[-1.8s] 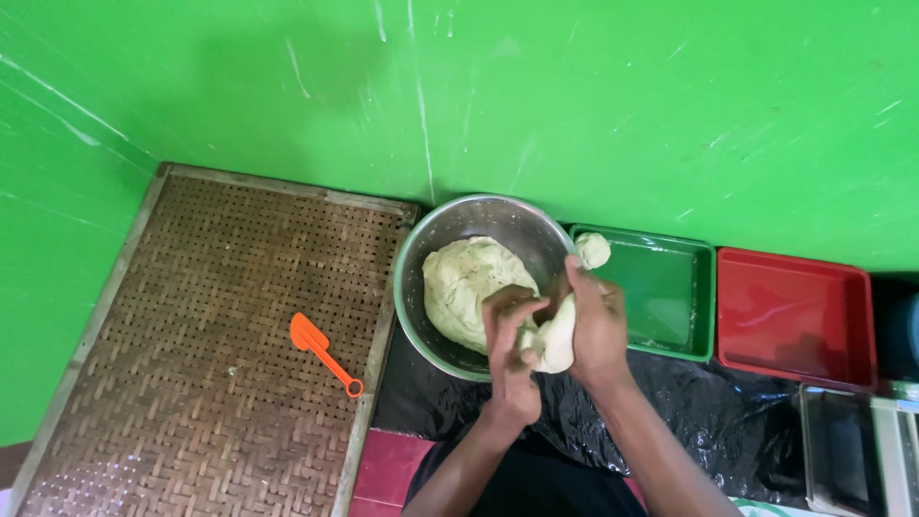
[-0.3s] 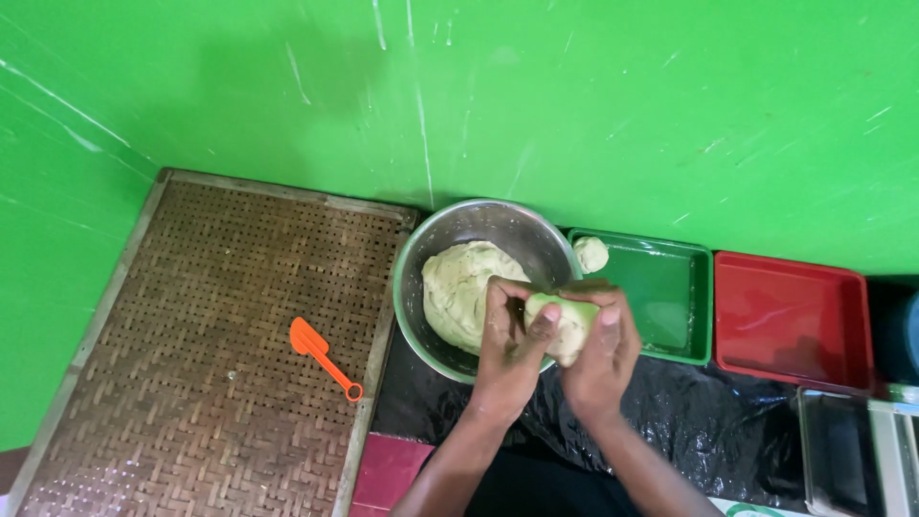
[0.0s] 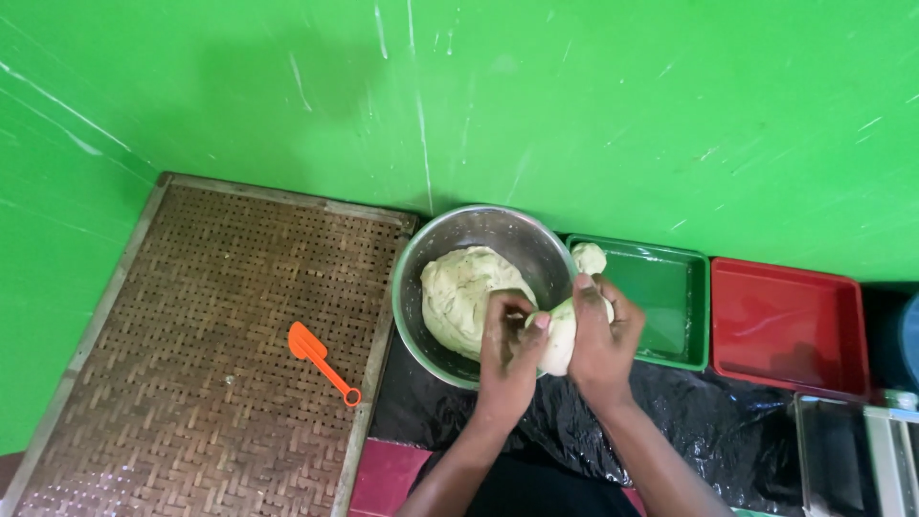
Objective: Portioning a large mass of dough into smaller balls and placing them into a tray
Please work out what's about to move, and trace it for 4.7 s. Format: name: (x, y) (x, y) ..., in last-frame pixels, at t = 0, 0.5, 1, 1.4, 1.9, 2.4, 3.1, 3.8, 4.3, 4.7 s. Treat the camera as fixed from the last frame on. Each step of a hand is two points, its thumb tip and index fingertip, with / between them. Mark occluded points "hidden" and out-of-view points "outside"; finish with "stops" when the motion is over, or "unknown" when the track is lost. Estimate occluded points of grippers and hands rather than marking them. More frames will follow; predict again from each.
large pale dough ball: (561, 335) (538, 331) (501, 321) (534, 314) (541, 294) (536, 316) (530, 316) (525, 324) (506, 321) (505, 315)
left hand: (543, 320)/(532, 311) (557, 349)/(546, 292) (484, 303)/(490, 275) (525, 298)/(531, 283) (564, 316)/(514, 268) (533, 304)/(533, 303) (498, 305)/(494, 293) (517, 323)/(539, 265) (467, 273)/(490, 290) (485, 298)/(513, 272)
right hand: (589, 270)/(575, 317) (615, 282)/(570, 243) (554, 345)/(529, 270) (550, 303)/(525, 293) (619, 247)/(534, 250) (598, 266)/(526, 254) (507, 300)/(516, 300) (562, 289)/(546, 250) (548, 368)/(552, 298) (490, 377)/(496, 313)

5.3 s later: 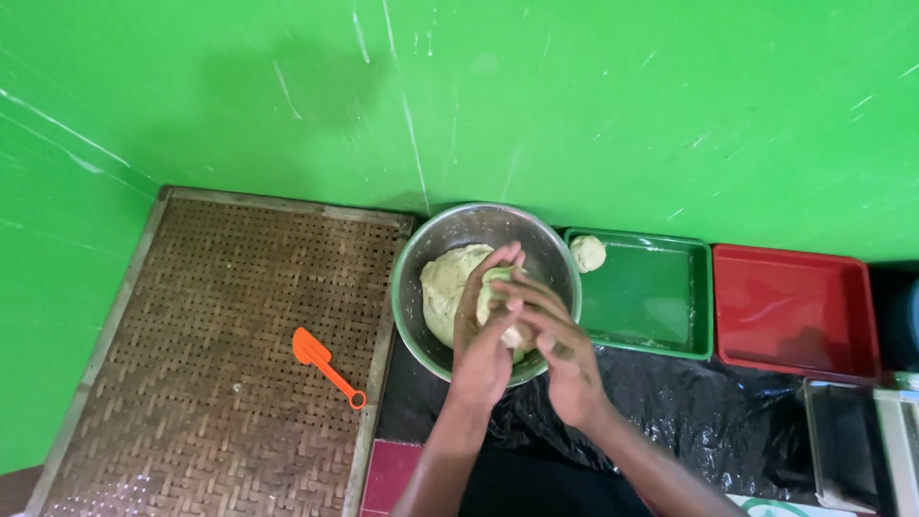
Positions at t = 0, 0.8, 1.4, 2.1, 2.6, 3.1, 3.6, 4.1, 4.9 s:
large pale dough ball: (504, 307) (523, 332) (525, 291) (552, 276) (552, 281) (522, 306) (523, 314) (546, 305) (551, 309)
left hand: (524, 306)/(506, 250) (487, 277)/(512, 238) (512, 281)/(520, 283) (522, 307)/(516, 280) (518, 303)/(520, 303) (506, 281)/(518, 250) (503, 290)/(511, 254) (509, 295)/(523, 287) (524, 296)/(522, 301)
right hand: (541, 335)/(494, 310) (528, 277)/(512, 284) (545, 281)/(538, 270) (593, 248)/(568, 248) (597, 260)/(572, 254) (545, 291)/(538, 298) (556, 299)/(552, 259) (577, 282)/(569, 266) (572, 279)/(560, 269)

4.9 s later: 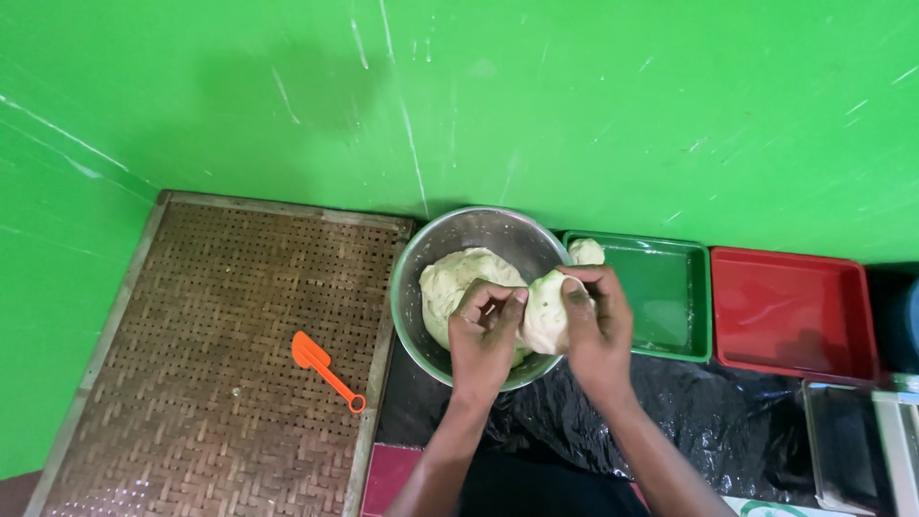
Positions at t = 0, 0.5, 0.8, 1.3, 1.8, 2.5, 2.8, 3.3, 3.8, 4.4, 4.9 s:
large pale dough ball: (551, 312) (546, 318) (546, 319) (550, 314) (546, 319) (537, 315) (539, 308) (526, 323) (536, 317) (561, 324) (528, 313)
left hand: (525, 298)/(523, 303) (507, 302)/(502, 307) (485, 289)/(493, 294) (516, 312)/(512, 305) (507, 303)/(521, 310) (520, 302)/(514, 298) (523, 304)/(523, 279) (493, 302)/(504, 288) (505, 284)/(501, 233) (553, 325)/(537, 264) (541, 304)/(524, 271)
right hand: (572, 281)/(560, 272) (565, 291)/(557, 281) (573, 289)/(564, 281) (578, 284)/(569, 274) (570, 289)/(558, 278) (564, 289)/(551, 273) (559, 290)/(546, 245) (594, 281)/(568, 229) (561, 287)/(543, 269) (570, 262)/(564, 295) (594, 266)/(542, 232)

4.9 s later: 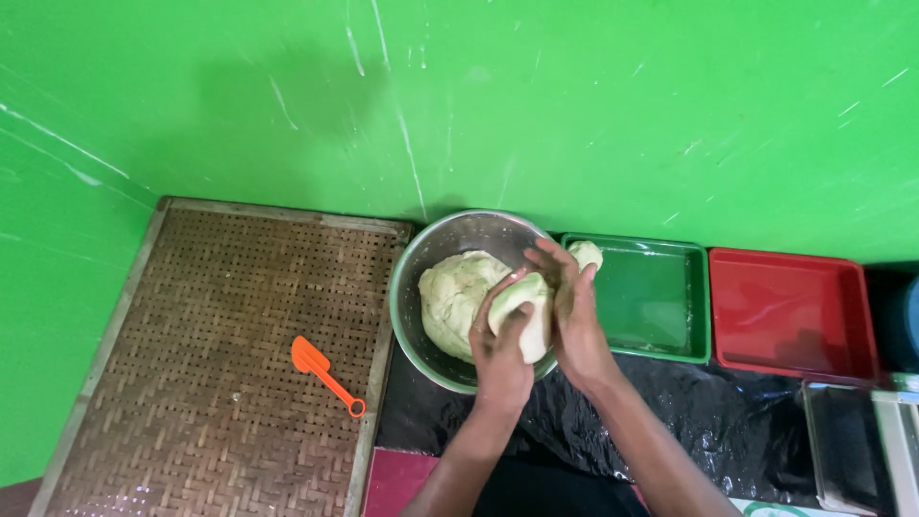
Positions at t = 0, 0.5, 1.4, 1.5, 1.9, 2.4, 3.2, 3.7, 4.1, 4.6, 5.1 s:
large pale dough ball: (524, 316) (505, 317) (514, 331) (513, 333) (537, 357) (543, 377) (539, 316) (542, 323) (533, 332) (534, 329) (539, 318)
left hand: (538, 307)/(520, 274) (501, 323)/(500, 271) (496, 303)/(517, 266) (492, 304)/(519, 273) (520, 323)/(535, 305) (527, 325)/(541, 326) (515, 299)/(503, 266) (561, 329)/(519, 281) (542, 324)/(529, 303) (537, 322)/(536, 300) (514, 324)/(522, 304)
right hand: (589, 269)/(538, 236) (516, 341)/(517, 290) (498, 345)/(518, 302) (497, 348)/(514, 311) (537, 297)/(517, 244) (516, 307)/(534, 285) (518, 310)/(525, 296) (577, 286)/(541, 284) (572, 296)/(537, 269) (555, 291)/(530, 284) (565, 284)/(538, 274)

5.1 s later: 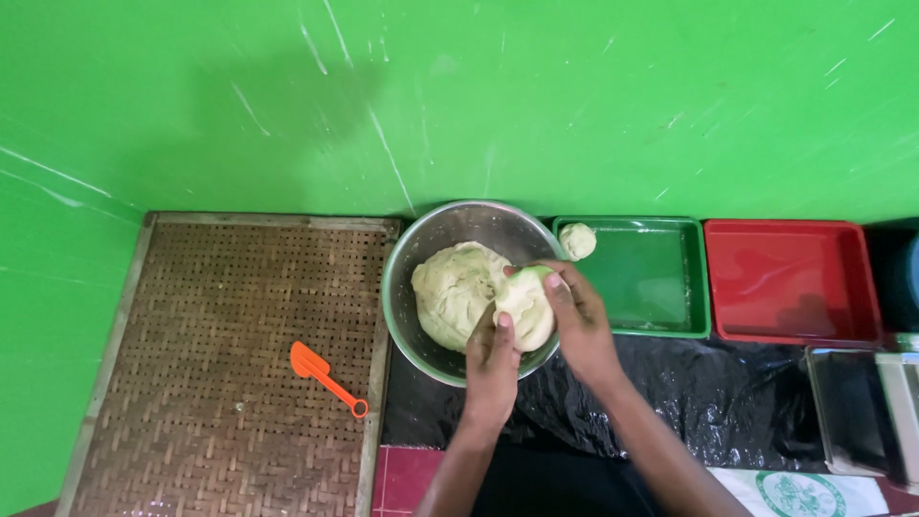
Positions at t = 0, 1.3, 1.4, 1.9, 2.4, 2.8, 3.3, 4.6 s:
large pale dough ball: (527, 307) (529, 314) (535, 314) (525, 315) (564, 302) (619, 266) (579, 274) (617, 249)
left hand: (502, 315)/(511, 292) (503, 283)/(518, 296) (507, 284)/(520, 294) (500, 285)/(518, 289) (535, 273)/(526, 263) (524, 287)/(526, 277) (477, 310)/(483, 307) (485, 320)/(490, 319)
right hand: (550, 271)/(523, 262) (524, 343)/(561, 271) (524, 346)/(546, 268) (516, 335)/(528, 266) (563, 306)/(573, 288) (605, 280)/(626, 242) (571, 303)/(587, 251) (603, 268)/(648, 231)

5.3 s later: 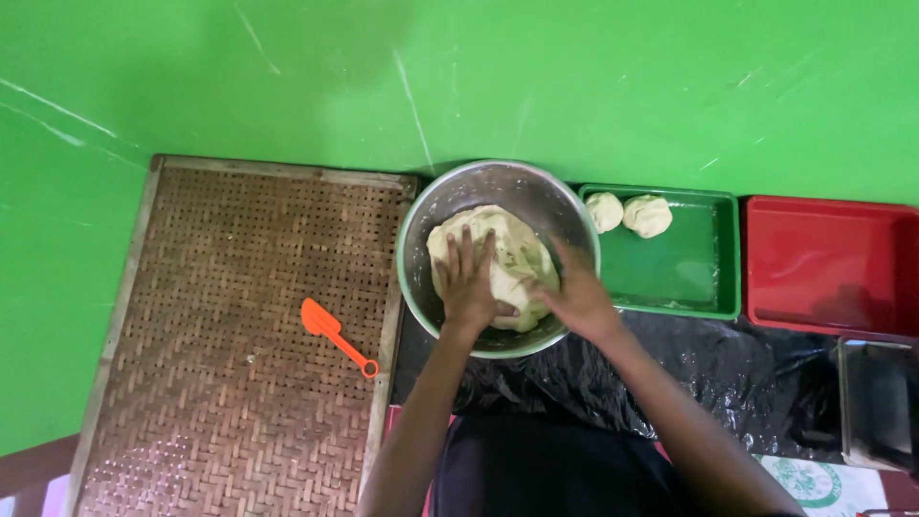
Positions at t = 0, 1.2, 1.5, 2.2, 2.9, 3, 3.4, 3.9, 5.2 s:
left hand: (514, 309)/(491, 229) (502, 297)/(492, 226) (497, 298)/(488, 228) (498, 301)/(486, 230) (503, 305)/(481, 232) (502, 303)/(478, 230) (506, 302)/(474, 227) (501, 299)/(474, 224) (498, 291)/(476, 226)
right hand: (527, 292)/(550, 237) (497, 290)/(507, 263) (505, 301)/(510, 278) (531, 324)/(531, 294) (506, 309)/(484, 262) (510, 302)/(487, 266) (487, 297)/(491, 268) (515, 316)/(519, 293) (495, 286)/(514, 268)

